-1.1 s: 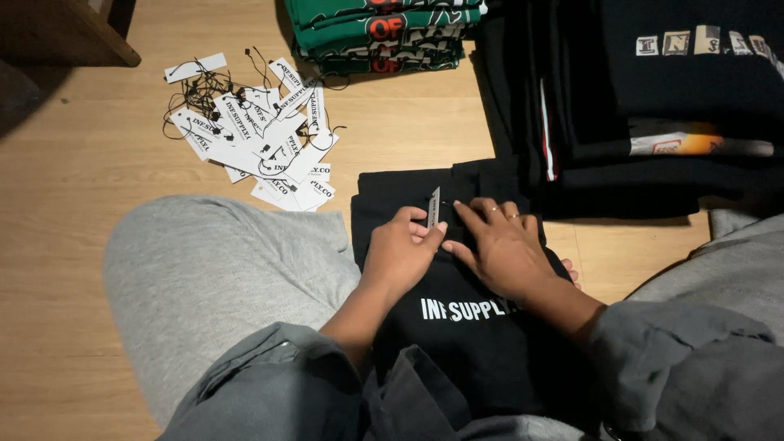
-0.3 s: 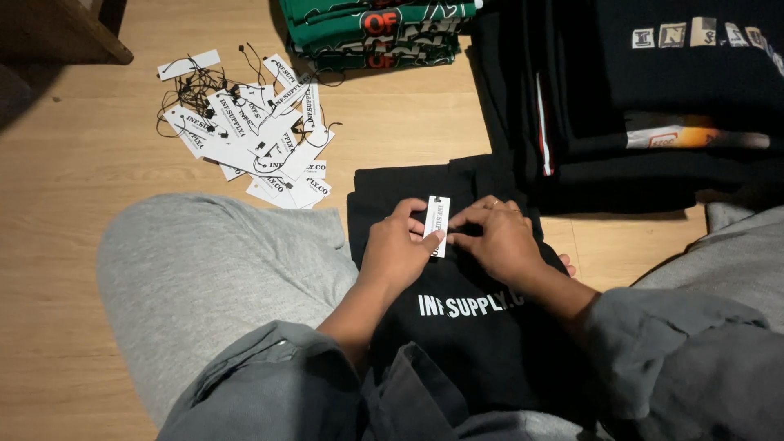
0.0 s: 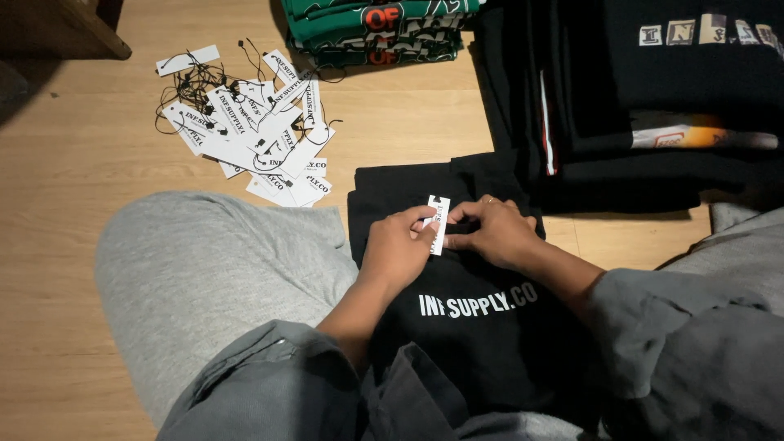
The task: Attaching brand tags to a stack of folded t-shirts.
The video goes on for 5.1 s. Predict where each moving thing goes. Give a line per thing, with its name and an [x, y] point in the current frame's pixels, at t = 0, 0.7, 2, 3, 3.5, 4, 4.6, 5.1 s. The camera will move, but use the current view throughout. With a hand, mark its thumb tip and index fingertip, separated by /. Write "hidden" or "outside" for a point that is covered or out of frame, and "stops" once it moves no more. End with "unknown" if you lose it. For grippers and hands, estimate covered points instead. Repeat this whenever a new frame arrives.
left hand: [430, 226]/[430, 213] [420, 224]/[429, 210] [424, 224]/[433, 212] [429, 225]/[433, 210] [435, 236]/[436, 212] [438, 237]/[433, 211] [445, 245]/[439, 217] [432, 234]/[415, 205]
right hand: [445, 243]/[452, 227] [450, 234]/[451, 239] [454, 239]/[455, 227] [464, 241]/[450, 222] [458, 242]/[459, 233] [464, 240]/[469, 208] [465, 248]/[461, 218] [459, 252]/[457, 214]

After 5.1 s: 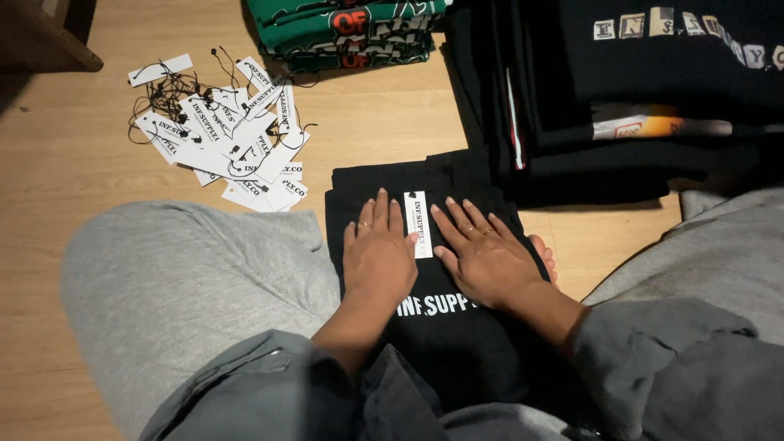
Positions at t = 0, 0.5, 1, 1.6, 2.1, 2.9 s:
white brand tag: [418, 224] [418, 224] [418, 224] [396, 197] [378, 138] outside
folded black INF.SUPPLY.CO t-shirt stack: [435, 281] [435, 281] [437, 279] [421, 250] [405, 201] outside
left hand: [411, 234]/[394, 206] [369, 238]/[331, 196] [359, 234]/[321, 198] [351, 204]/[343, 197] [334, 160]/[331, 120] outside
right hand: [439, 250]/[436, 214] [482, 248]/[511, 221] [487, 252]/[500, 228] [478, 210]/[470, 188] [478, 181]/[456, 145] outside

